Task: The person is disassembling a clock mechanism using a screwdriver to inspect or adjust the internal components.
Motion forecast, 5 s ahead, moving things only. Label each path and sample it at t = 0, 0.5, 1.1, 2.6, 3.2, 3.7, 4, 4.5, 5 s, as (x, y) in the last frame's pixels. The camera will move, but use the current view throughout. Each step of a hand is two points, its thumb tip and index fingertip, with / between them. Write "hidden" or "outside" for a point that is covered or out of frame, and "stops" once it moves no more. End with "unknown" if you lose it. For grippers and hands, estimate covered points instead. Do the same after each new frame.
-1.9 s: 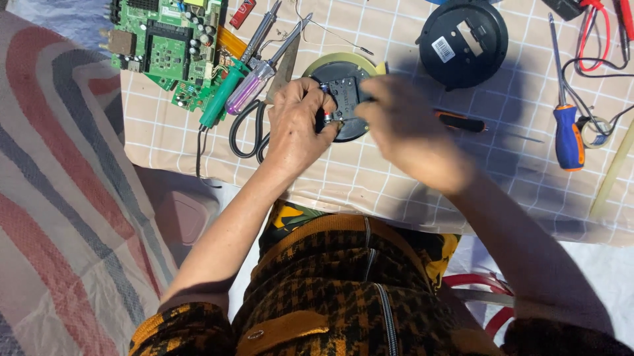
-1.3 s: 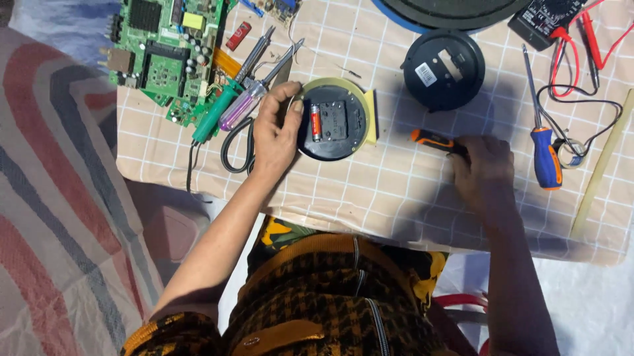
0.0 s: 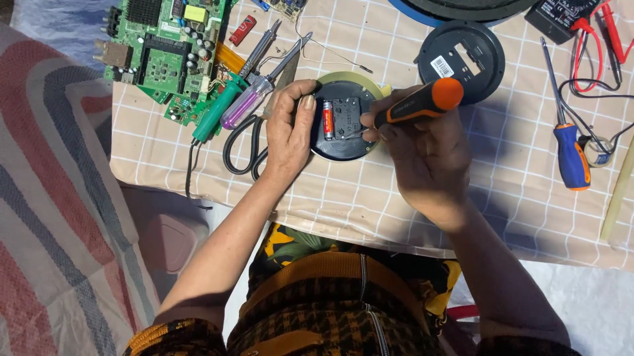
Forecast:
orange and black screwdriver: (401, 111) (391, 113) (386, 114) (373, 112) (357, 137) (376, 116) (355, 126) (369, 118) (362, 127)
left hand: (307, 100)/(312, 85) (307, 100)/(312, 85) (308, 100)/(312, 86) (386, 124)/(381, 87) (342, 170)/(329, 59) (344, 177)/(307, 84) (345, 176)/(309, 86) stops
right hand: (388, 126)/(392, 104) (377, 130)/(385, 103) (372, 131)/(376, 108) (380, 133)/(380, 113) (368, 123)/(358, 110) (339, 110)/(387, 103) (370, 97)/(346, 75) (332, 126)/(391, 102) (371, 116)/(339, 102)

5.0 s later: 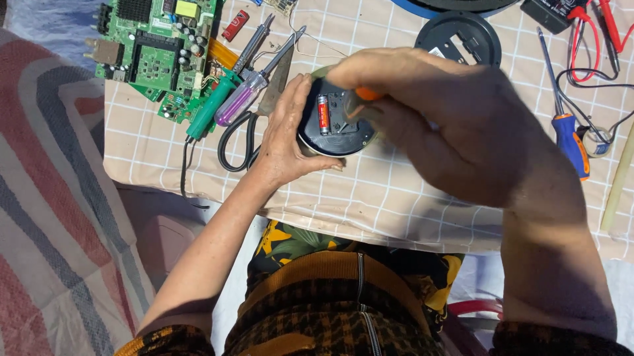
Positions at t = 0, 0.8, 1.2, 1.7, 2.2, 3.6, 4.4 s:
orange and black screwdriver: (356, 107) (353, 115) (360, 109) (357, 110) (359, 100) (356, 101) (344, 113)
right hand: (365, 100)/(333, 87) (363, 114)/(333, 95) (319, 138)/(365, 105) (367, 120)/(337, 91) (337, 112)/(355, 75) (344, 119)/(354, 78) (339, 131)/(340, 100)

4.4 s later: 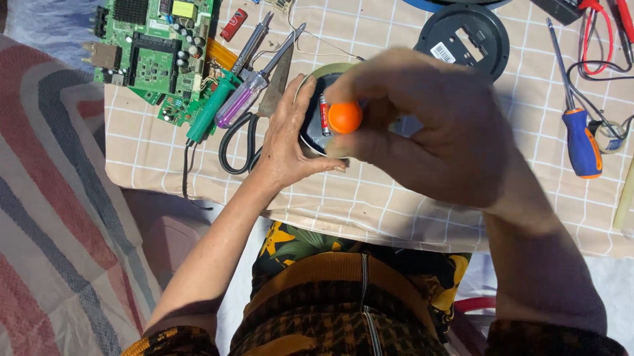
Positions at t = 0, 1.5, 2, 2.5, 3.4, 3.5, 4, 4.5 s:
orange and black screwdriver: (343, 120) (358, 114) (349, 125) (342, 114) (453, 17) (433, 35) (410, 102) (403, 107)
round yellow-green clock with black mechanism and red battery: (337, 112) (338, 113) (338, 113) (343, 113) (357, 111) stops
left hand: (345, 170)/(310, 81) (345, 170)/(310, 81) (344, 171)/(310, 82) (345, 169)/(314, 83) (344, 169)/(321, 88) (344, 169)/(321, 88) (342, 159)/(323, 88) (344, 167)/(322, 98)
right hand: (337, 138)/(338, 106) (359, 119)/(349, 90) (334, 146)/(340, 105) (337, 132)/(337, 95) (480, 10)/outside (451, 27)/outside (400, 120)/(414, 84) (399, 121)/(411, 87)

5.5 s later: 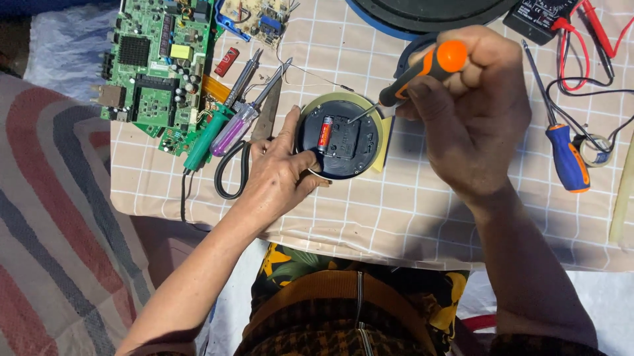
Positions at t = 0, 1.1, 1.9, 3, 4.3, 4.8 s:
orange and black screwdriver: (401, 87) (395, 79) (502, 155) (518, 171) (518, 171) (511, 160)
round yellow-green clock with black mechanism and red battery: (341, 136) (340, 135) (361, 134) (383, 164) (374, 165) (353, 154)
left hand: (324, 184)/(314, 174) (325, 183)/(314, 175) (339, 180)/(325, 177) (359, 169)/(352, 133) (376, 173)/(352, 145) (355, 162)/(332, 136)
right hand: (422, 80)/(446, 53) (408, 69)/(446, 54) (501, 131)/(518, 114) (407, 181)/(443, 128) (402, 180)/(434, 131) (485, 152)/(508, 137)

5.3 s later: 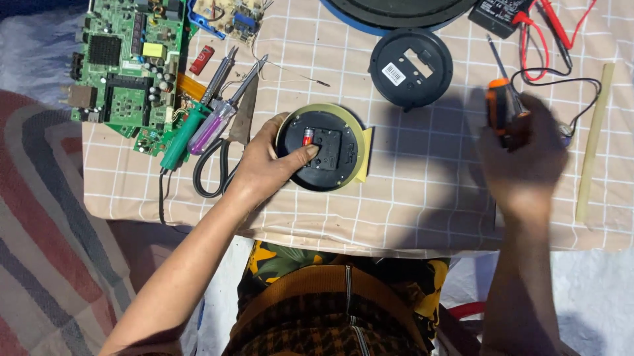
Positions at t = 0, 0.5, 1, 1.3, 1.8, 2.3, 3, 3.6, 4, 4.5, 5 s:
orange and black screwdriver: (498, 129) (410, 128) (335, 131) (330, 130) (327, 136) (318, 158) (296, 126) (291, 132) (293, 132) (286, 141) (286, 140)
round yellow-green clock with black mechanism and red battery: (322, 147) (321, 146) (317, 144) (316, 145) (318, 145) (319, 146) (317, 146) (299, 144) stops
left hand: (313, 148)/(294, 117) (326, 206)/(286, 119) (330, 199)/(284, 123) (329, 199)/(287, 123) (330, 199)/(289, 124) (329, 198)/(290, 124) (326, 201)/(289, 123) (312, 148)/(290, 136) (315, 149)/(291, 146) (324, 154)/(309, 138) (304, 159)/(312, 149)
right hand: (485, 121)/(519, 98) (424, 134)/(458, 109) (347, 153)/(366, 117) (340, 151)/(361, 120) (338, 158)/(358, 127) (329, 180)/(327, 143) (312, 148)/(302, 121) (312, 152)/(313, 116) (319, 157)/(325, 84) (311, 133)/(300, 114) (278, 159)/(307, 126)

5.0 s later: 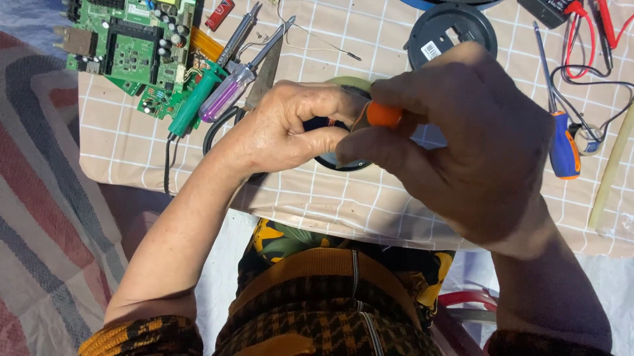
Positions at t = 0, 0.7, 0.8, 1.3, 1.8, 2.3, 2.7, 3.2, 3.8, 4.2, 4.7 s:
orange and black screwdriver: (369, 119) (381, 134) (377, 141) (378, 137) (436, 105) (428, 70) (417, 73) (388, 78) (382, 80) (392, 71) (393, 75)
left hand: (353, 141)/(359, 130) (370, 165)/(359, 99) (360, 166)/(340, 92) (339, 154)/(333, 121) stops
right hand: (333, 139)/(377, 105) (371, 154)/(366, 116) (363, 165)/(363, 126) (370, 162)/(371, 117) (444, 121)/(457, 68) (444, 69)/(474, 22) (427, 70)/(444, 33) (376, 87)/(388, 48) (400, 82)/(383, 44) (404, 59)/(408, 27) (414, 61)/(409, 29)

